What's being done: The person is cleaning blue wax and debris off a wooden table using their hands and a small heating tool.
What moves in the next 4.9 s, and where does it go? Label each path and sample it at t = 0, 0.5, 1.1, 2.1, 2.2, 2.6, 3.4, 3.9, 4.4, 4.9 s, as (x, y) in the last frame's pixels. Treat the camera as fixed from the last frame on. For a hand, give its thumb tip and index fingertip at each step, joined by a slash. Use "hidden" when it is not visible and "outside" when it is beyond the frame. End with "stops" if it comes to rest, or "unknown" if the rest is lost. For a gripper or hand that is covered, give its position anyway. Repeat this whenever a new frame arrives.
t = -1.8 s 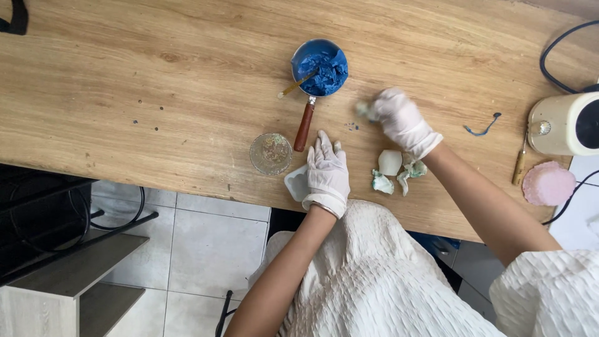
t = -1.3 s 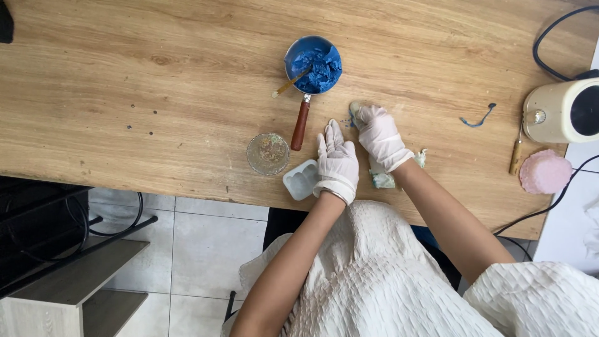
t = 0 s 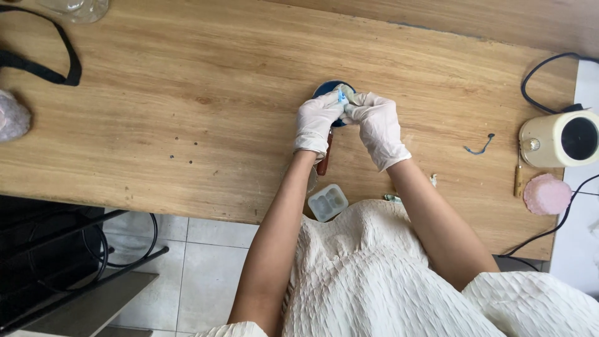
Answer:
small white paper scrap: (342, 97) (352, 107) hidden hidden hidden hidden hidden hidden (353, 105) (340, 86)
left hand: (346, 101)/(342, 90) (352, 91)/(351, 95) (352, 88)/(359, 101) (285, 89)/(304, 63) (282, 91)/(298, 64) (203, 149)/(273, 92) (360, 185)/(347, 179) (358, 168)/(350, 150) (345, 111)/(337, 102) (342, 91)/(337, 78)
right hand: (346, 104)/(345, 101) (357, 109)/(356, 108) (370, 107)/(374, 117) (395, 134)/(399, 139) (400, 123)/(401, 126) (355, 130)/(353, 130) (371, 147)/(368, 146) (366, 151)/(364, 146) (358, 110)/(357, 108) (346, 90)/(346, 88)

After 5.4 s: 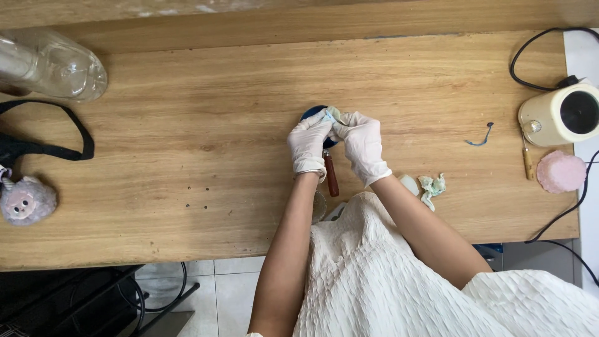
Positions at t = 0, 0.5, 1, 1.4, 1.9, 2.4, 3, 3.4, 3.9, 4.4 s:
small saucepan of blue wax with wooden handle: (319, 122) (319, 122) (319, 122) (319, 122) (319, 122) (319, 122) (317, 116) (314, 117) (463, 117) outside
small white paper scrap: (328, 115) hidden hidden hidden hidden hidden hidden (447, 162) stops
crumpled green-stained tissue: (403, 208) (403, 208) (403, 208) (403, 208) (403, 208) (403, 208) (440, 157) (467, 170) (511, 192) (517, 189)
twisted green-stained tissue: (431, 188) (431, 188) (431, 188) (431, 188) (431, 188) (431, 188) (542, 175) (530, 182) (540, 175) (540, 175)
small white cylindrical mold: (409, 184) (409, 184) (409, 184) (409, 184) (409, 184) (409, 184) (497, 151) (507, 158) (517, 165) (517, 165)
left hand: (332, 117)/(327, 110) (325, 116)/(326, 113) (311, 97)/(317, 104) (328, 88)/(295, 97) (366, 81)/(336, 73) (409, 176)/(406, 158) (348, 160)/(323, 154) (336, 153)/(329, 155) (472, 146)/(470, 162) outside
right hand: (334, 121)/(333, 120) (340, 119)/(341, 118) (346, 118)/(340, 108) (338, 153)/(344, 141) (373, 166)/(377, 158) (385, 188)/(389, 179) (456, 166)/(458, 156) (457, 177)/(469, 156) (532, 204)/(537, 197) outside/(597, 232)

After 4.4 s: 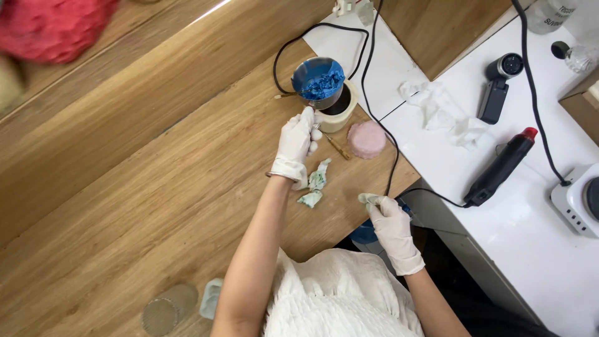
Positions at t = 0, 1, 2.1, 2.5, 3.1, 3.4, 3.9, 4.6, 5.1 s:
small saucepan of blue wax with wooden handle: (318, 82) (331, 94) stops
black heat gun with red nozzle: (502, 168) (502, 168) (502, 168) (490, 167) (534, 164) (437, 215) outside (211, 134) (206, 117)
left hand: (308, 110)/(319, 123) (224, 257)/(208, 254) (203, 180)/(201, 188) (312, 90)/(325, 72) (298, 150)/(297, 121) (343, 242)/(325, 190) outside/(5, 327) (232, 132)/(214, 123) (229, 118)/(212, 112)
right hand: (368, 204)/(366, 199) (328, 172)/(322, 168) (358, 217)/(356, 209) (491, 185)/(485, 169) (508, 168)/(513, 145) (491, 194)/(422, 142) outside (449, 170)/(450, 158) (473, 145)/(479, 136)

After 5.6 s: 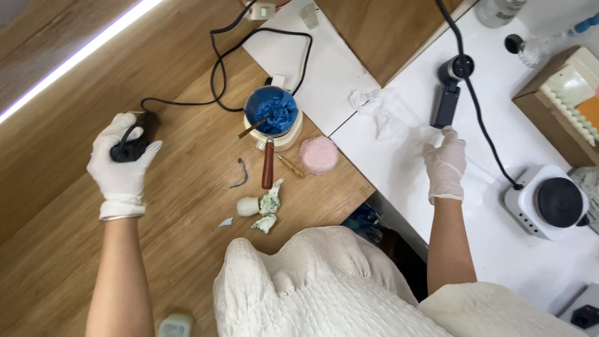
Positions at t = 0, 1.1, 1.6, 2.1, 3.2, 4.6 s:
black heat gun with red nozzle: (134, 142) (136, 136) (137, 139) (119, 147) (100, 169) (55, 212)
crumpled green-stained tissue: (264, 223) (264, 223) (264, 223) (264, 223) (264, 223) (260, 235)
left hand: (163, 140)/(132, 134) (164, 126)/(131, 109) (166, 128)/(134, 111) (152, 135)/(118, 118) (131, 153)/(97, 139) (90, 190)/(53, 182)
right hand: (427, 146)/(448, 131) (354, 144)/(360, 136) (291, 231)/(264, 221) (284, 230)/(262, 222) (284, 231)/(262, 224) (281, 235)/(259, 230)

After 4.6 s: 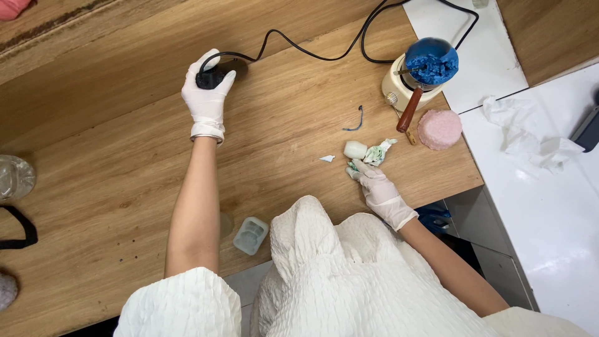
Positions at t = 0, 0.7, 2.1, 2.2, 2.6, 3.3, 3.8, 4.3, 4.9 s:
black heat gun with red nozzle: (216, 75) (193, 84) (176, 85) (173, 85) (168, 84) (174, 77) (194, 67) (221, 59) (249, 46)
left hand: (234, 74)/(214, 54) (213, 82)/(192, 65) (194, 84)/(172, 65) (193, 84)/(170, 64) (189, 84)/(165, 63) (197, 76)/(174, 54) (216, 67)/(194, 44) (241, 59)/(222, 35) (267, 49)/(251, 25)
right hand: (366, 183)/(348, 170) (363, 183)/(344, 169) (341, 177)/(336, 171) (340, 177)/(335, 170) (344, 175)/(338, 170) (342, 174)/(335, 170) (343, 176)/(336, 174) stops

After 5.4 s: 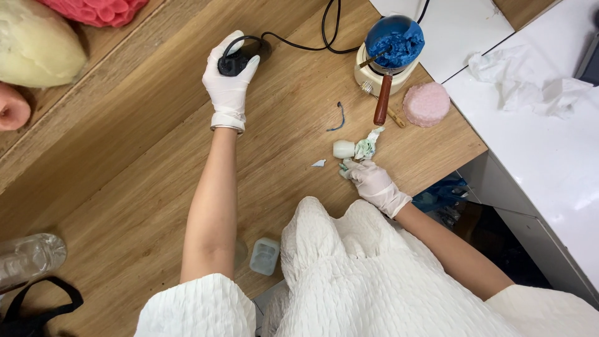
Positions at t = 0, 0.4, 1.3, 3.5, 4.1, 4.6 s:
black heat gun with red nozzle: (239, 61) (235, 64) (159, 111) hidden hidden (155, 262)
crumpled green-stained tissue: (346, 168) (346, 168) (338, 169) hidden hidden (221, 135)
left hand: (258, 59)/(238, 38) (254, 64)/(234, 43) (175, 106)/(152, 92) unknown
right hand: (354, 179)/(342, 173) (354, 178)/(343, 174) (345, 176)/(335, 174) (212, 63)/(213, 54) (131, 104)/(131, 100) (227, 136)/(223, 130)

